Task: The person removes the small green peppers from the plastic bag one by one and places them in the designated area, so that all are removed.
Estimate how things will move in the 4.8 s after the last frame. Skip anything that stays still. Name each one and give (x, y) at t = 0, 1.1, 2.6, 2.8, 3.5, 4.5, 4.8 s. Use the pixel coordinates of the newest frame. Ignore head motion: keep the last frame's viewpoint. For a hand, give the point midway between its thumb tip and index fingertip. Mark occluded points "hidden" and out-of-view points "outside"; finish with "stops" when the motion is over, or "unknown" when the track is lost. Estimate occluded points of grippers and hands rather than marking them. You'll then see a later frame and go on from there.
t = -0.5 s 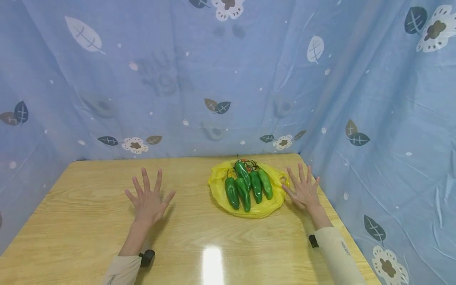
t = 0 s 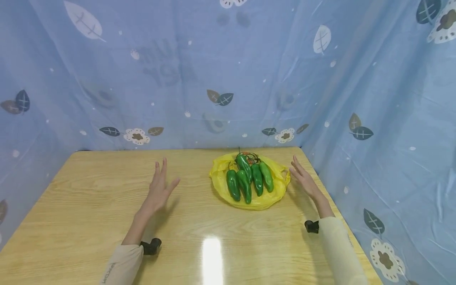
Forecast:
left hand: (171, 168) (208, 174) (236, 190) (236, 190) (238, 189) (235, 192) (232, 188)
right hand: (294, 163) (282, 177) stops

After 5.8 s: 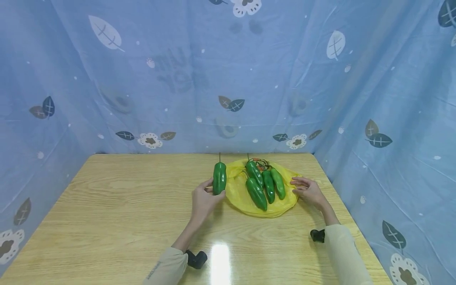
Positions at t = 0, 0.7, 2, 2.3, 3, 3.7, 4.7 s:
small green pepper: (219, 178) (208, 173) (204, 163) (204, 164) (203, 167) stops
left hand: (221, 186) (209, 180) (205, 169) (205, 170) (203, 173) (203, 176) (197, 168)

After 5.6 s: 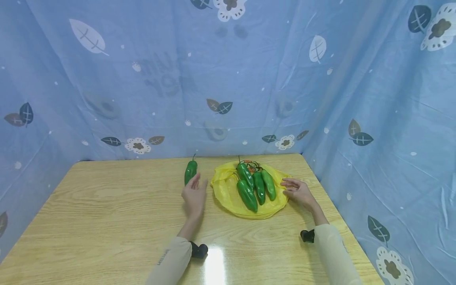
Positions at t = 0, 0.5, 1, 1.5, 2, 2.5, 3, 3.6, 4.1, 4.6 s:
small green pepper: (247, 196) (247, 196) (247, 196) (248, 195) (247, 191) (244, 187) (242, 184) (238, 177) (233, 170) (222, 166)
left hand: (203, 177) (221, 182) (235, 185) (250, 190) (247, 190) (246, 192) (243, 193) (242, 186) (233, 178) (222, 175)

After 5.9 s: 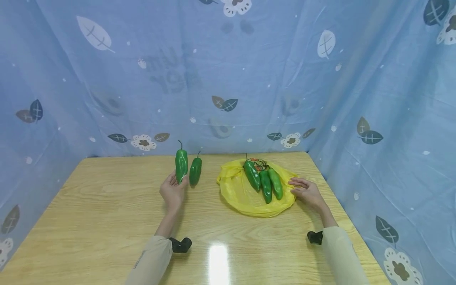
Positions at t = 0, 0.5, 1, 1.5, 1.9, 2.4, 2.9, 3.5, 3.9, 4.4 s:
left hand: (182, 174) (174, 176) (174, 173) (177, 176) (178, 178) (180, 178) (181, 178) (183, 181) (180, 178) (175, 166)

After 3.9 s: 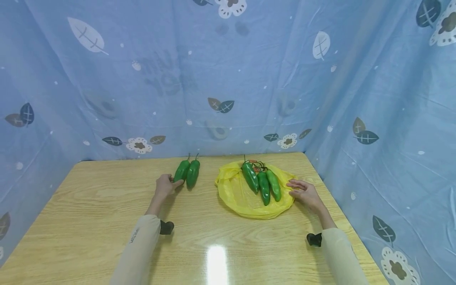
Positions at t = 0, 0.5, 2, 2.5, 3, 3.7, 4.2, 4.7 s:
left hand: (177, 180) (171, 168) (221, 177) (241, 181) (256, 183) (256, 185) (255, 183) (256, 181)

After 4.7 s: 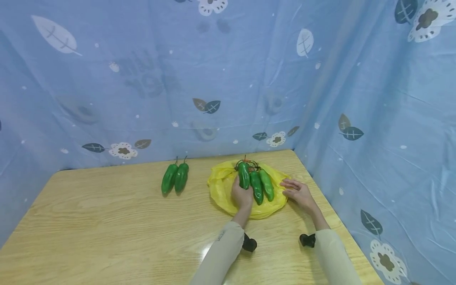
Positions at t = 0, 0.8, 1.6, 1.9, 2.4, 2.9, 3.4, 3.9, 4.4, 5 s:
small green pepper: (244, 176) (243, 176) (237, 168) (229, 169) (206, 169) (179, 164) (162, 167) (151, 171) stops
left hand: (246, 181) (247, 188) (239, 177) (230, 179) (208, 178) (181, 175) (165, 177) (153, 181) stops

